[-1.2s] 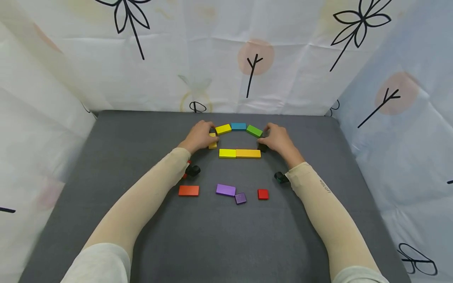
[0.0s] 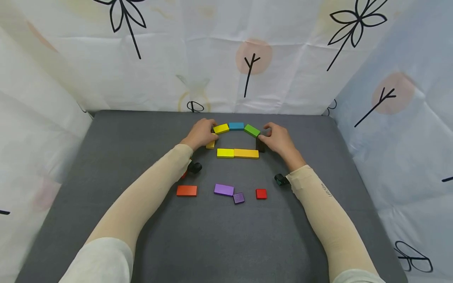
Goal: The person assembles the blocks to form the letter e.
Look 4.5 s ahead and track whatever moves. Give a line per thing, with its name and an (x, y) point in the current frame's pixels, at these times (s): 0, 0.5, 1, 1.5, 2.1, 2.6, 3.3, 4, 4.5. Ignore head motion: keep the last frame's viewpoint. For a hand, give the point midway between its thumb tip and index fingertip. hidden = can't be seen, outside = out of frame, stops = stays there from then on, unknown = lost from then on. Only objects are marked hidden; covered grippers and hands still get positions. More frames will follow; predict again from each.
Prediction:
small teal square block: hidden hidden hidden (182, 152) (183, 151) (188, 149) (212, 152) stops
left hand: (216, 131) (216, 130) (215, 131) (198, 129) (179, 152) (184, 150) (209, 153) (210, 150) (207, 148)
right hand: (261, 132) (256, 137) (234, 161) stops

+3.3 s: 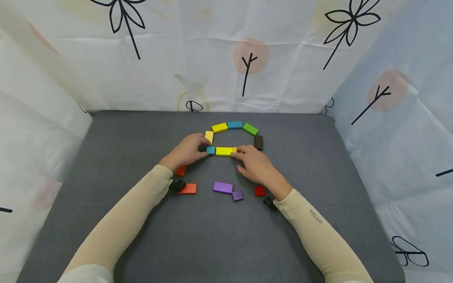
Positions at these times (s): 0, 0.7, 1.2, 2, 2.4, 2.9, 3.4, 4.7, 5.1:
orange rectangular block: (181, 170) (181, 170) (181, 170) (181, 170) (181, 170) (183, 165) (192, 154) (203, 152) (204, 152)
left hand: (208, 151) (209, 148) (206, 146) (189, 150) (177, 165) (180, 166) (189, 155) (199, 153) (199, 153)

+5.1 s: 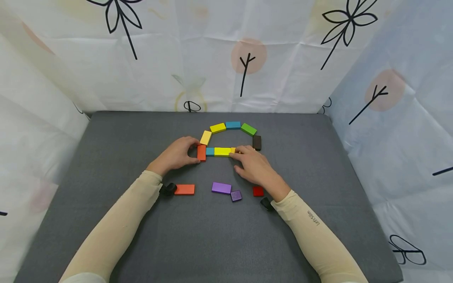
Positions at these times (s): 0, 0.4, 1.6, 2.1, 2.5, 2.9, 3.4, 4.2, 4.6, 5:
orange rectangular block: (185, 189) (185, 189) (185, 189) (185, 189) (185, 189) (184, 189) (187, 189) (185, 187) (192, 178) (199, 170)
left hand: (198, 154) (197, 153) (174, 161) (172, 175) (176, 189) (180, 192) (185, 190) (182, 189) (189, 181) (197, 173)

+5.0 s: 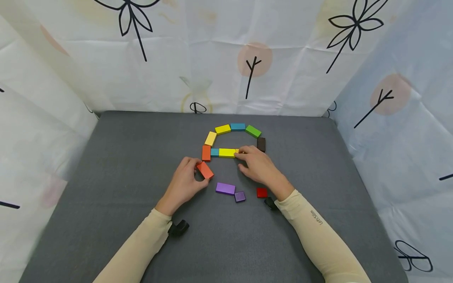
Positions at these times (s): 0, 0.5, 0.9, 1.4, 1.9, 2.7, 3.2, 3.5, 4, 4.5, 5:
purple rectangular block: (225, 189) (225, 189) (225, 189) (225, 189) (225, 189) (225, 189) (225, 189) (225, 188) (227, 182) stops
right hand: (235, 160) (236, 160) (236, 160) (236, 160) (235, 160) (232, 169) (221, 189) (221, 190) (223, 185) (223, 181) (222, 181)

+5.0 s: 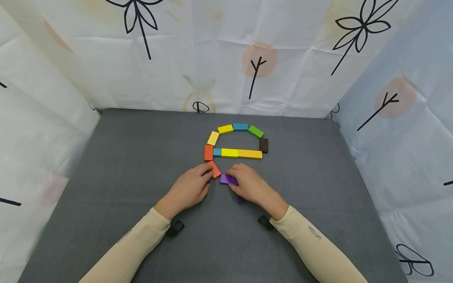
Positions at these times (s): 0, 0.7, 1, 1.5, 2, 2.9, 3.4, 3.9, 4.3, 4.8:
small dark purple square block: (241, 199) (241, 199) (241, 199) (242, 196) (246, 186) (245, 180) stops
left hand: (210, 180) (218, 185) (222, 190) stops
right hand: (225, 182) (240, 191) (239, 197) (238, 200) (242, 188) (241, 182) (240, 183) (240, 183) (239, 183) (256, 185)

